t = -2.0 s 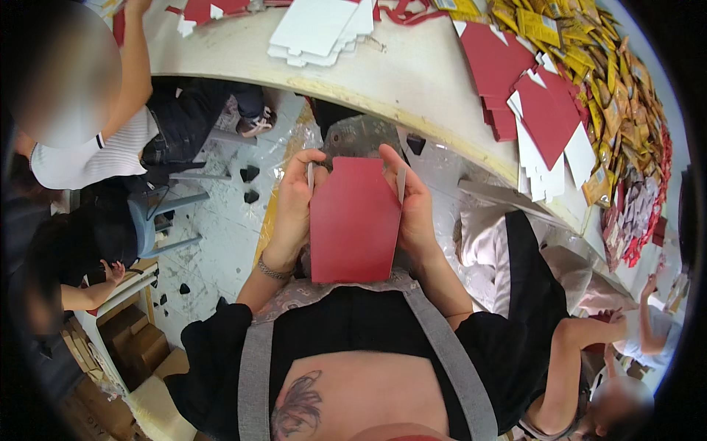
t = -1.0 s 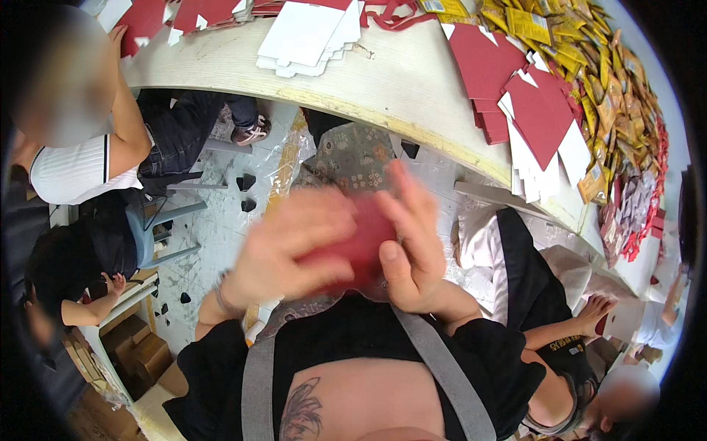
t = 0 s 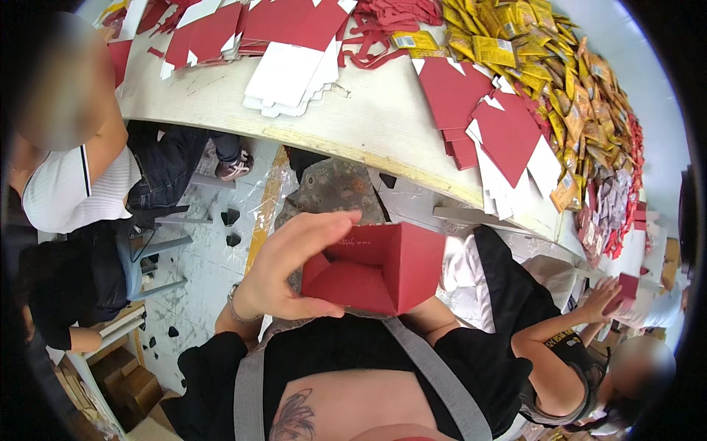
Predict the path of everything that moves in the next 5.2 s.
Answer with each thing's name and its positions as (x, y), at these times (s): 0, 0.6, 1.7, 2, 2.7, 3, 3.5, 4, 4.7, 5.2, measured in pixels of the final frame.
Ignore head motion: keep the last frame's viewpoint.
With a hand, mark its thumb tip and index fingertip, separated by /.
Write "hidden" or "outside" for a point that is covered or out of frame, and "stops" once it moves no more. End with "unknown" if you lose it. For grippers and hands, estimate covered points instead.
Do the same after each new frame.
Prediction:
red floral gift box: (376, 268) (351, 212) (297, 273) (306, 272) (304, 268) (307, 271) (312, 278) (274, 272) (296, 238) (285, 207)
red ribbon: hidden hidden (322, 172) (326, 211) (355, 218) (352, 228) (308, 264) (275, 291) (346, 216) (312, 227)
left hand: (350, 313)/(359, 225) (303, 251)/(279, 175) (309, 199)/(331, 195) (326, 201)/(348, 187) (353, 226)/(355, 220) (353, 223)/(355, 214) (345, 222)/(349, 211) (302, 332)/(233, 268) (332, 252)/(319, 213) (268, 225)/(260, 204)
right hand: (337, 262)/(336, 222) (372, 238)/(347, 193) (357, 190)/(342, 175) (344, 254)/(344, 234) (358, 217)/(361, 211) (356, 228)/(359, 220) (351, 228)/(349, 219) (279, 282)/(274, 277) (339, 216)/(336, 208) (316, 233)/(312, 228)

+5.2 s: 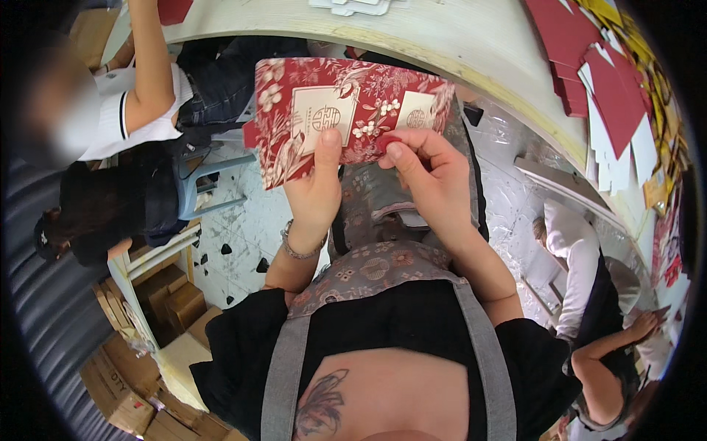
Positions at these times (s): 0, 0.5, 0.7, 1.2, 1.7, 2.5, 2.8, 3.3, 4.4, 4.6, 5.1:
red floral gift box: (353, 116) (391, 143) (417, 138) (409, 152) (410, 141) (425, 141) (428, 164) (422, 161) hidden hidden hidden
red ribbon: (387, 143) (425, 140) (425, 143) (424, 147) (439, 179) (434, 162) (412, 163) (420, 157) hidden hidden hidden
red floral gift box: hidden hidden hidden hidden hidden hidden hidden hidden outside (374, 6) (415, 149)
left hand: (330, 135)/(322, 110) (387, 173)/(392, 138) (392, 187)/(417, 143) (399, 157)/(399, 138) (409, 172)/(413, 163) (402, 169)/(397, 169) (402, 169)/(399, 164) (413, 158)/(414, 148) (330, 118)/(331, 110) (304, 80)/(286, 44) (405, 178)/(373, 111)
right hand: (391, 151)/(387, 145) (418, 142)/(422, 135) (423, 142)/(424, 136) (422, 152)/(425, 152) (419, 196)/(434, 164) (442, 204)/(455, 200) (459, 192)/(465, 198) (439, 175)/(444, 157) outside outside (433, 203)/(460, 127)

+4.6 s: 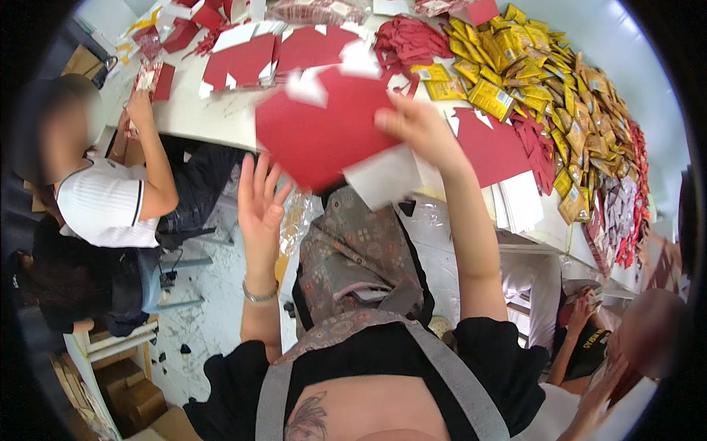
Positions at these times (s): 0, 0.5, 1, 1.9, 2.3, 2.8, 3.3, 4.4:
red floral gift box: (329, 130) (367, 243) (369, 229) (376, 293) (382, 298) (467, 264) (483, 285) (465, 272)
left hand: (286, 196)/(271, 166) (359, 264)/(335, 220) (359, 232)/(334, 196) (348, 263)/(353, 267) (364, 278)/(377, 271) (452, 278)/(463, 253) (471, 315)/(499, 281) (455, 312)/(488, 217)
right hand: (380, 112)/(380, 100) (381, 278)/(393, 224) (385, 233)/(413, 201) (391, 269)/(387, 268) (401, 281)/(394, 277) (492, 285)/(502, 263) (497, 261)/(508, 240) (445, 242)/(446, 217)

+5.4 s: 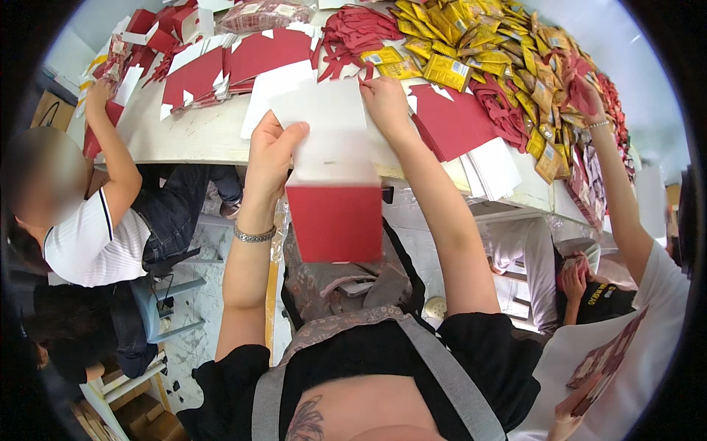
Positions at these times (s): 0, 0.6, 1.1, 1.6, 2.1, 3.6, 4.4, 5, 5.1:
red floral gift box: (334, 187) (390, 240) (400, 252) (369, 223) (328, 283) (384, 236) (401, 229) (386, 239) (375, 245)
red ribbon: (368, 73) (441, 184) (429, 189) (386, 213) (367, 260) (415, 240) (410, 239) (405, 239) (405, 245)
left hand: (303, 120)/(308, 111) (417, 183)/(421, 189) (424, 201)/(421, 199) (366, 111)/(407, 146) (304, 223)/(333, 231) (389, 237)/(393, 225) (388, 245)/(384, 244) (383, 238)/(385, 226) (373, 254)/(377, 237)
right hand: (364, 85)/(369, 76) (429, 202)/(429, 196) (427, 199)/(423, 171) (394, 217)/(386, 214) (371, 260)/(363, 260) (398, 234)/(400, 231) (424, 241)/(412, 239) (405, 242)/(399, 237) (394, 255)/(393, 248)

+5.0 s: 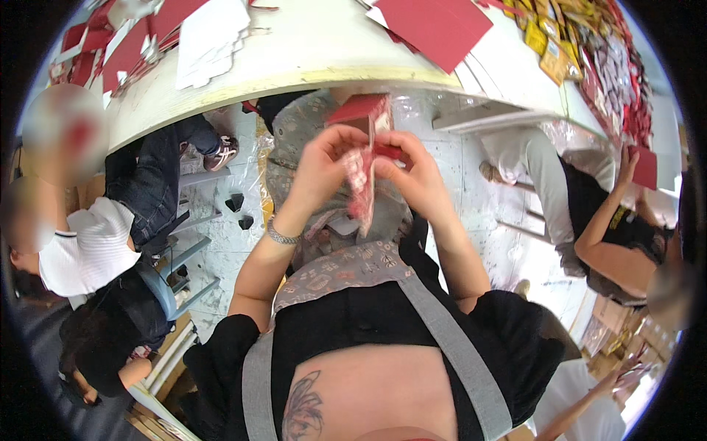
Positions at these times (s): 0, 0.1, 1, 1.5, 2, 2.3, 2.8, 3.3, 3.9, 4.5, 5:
red floral gift box: (362, 154) (348, 164) hidden hidden hidden hidden hidden hidden hidden hidden hidden
red floral gift box: (204, 22) (204, 22) outside (295, 119) (326, 175) (295, 143) (339, 193) (307, 176) (330, 211) (330, 210) (253, 93)
left hand: (359, 155)/(361, 140) (347, 175)/(351, 154) (230, 146)/(227, 132) (267, 167)/(236, 118) (325, 248)/(267, 177) (255, 147)/(211, 112) (275, 169)/(282, 155) (282, 130)/(293, 76) (303, 180)/(309, 122) (338, 207)/(328, 150) (188, 107)/(184, 69)
right hand: (385, 155)/(379, 150) (373, 173)/(371, 165) outside (313, 107)/(336, 31) (354, 183)/(351, 130) (320, 118)/(341, 65) (351, 151)/(347, 142) (350, 140)/(323, 106) (354, 224)/(346, 154) (339, 192)/(333, 153) (355, 179)/(344, 152)

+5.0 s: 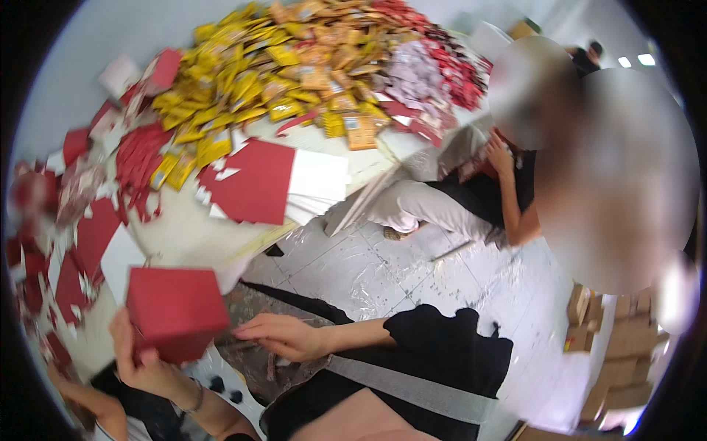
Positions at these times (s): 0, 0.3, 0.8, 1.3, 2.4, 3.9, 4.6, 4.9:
red floral gift box: (177, 312) (242, 332) (274, 332) (268, 328) (258, 321) (202, 313) (223, 322) (243, 327)
left hand: (148, 343)/(133, 319) (234, 388)/(203, 347) (255, 382)/(220, 328) (273, 373)/(231, 314) (266, 344)/(208, 294) (153, 329)/(160, 304) (185, 334)/(175, 299) (218, 347)/(195, 302)
right hand: (265, 338)/(247, 328) (251, 341)/(229, 315) (246, 348)/(224, 321) (240, 351)/(217, 321) (249, 349)/(220, 320) (234, 365)/(212, 355) (226, 351)/(194, 326) (228, 356)/(201, 328)

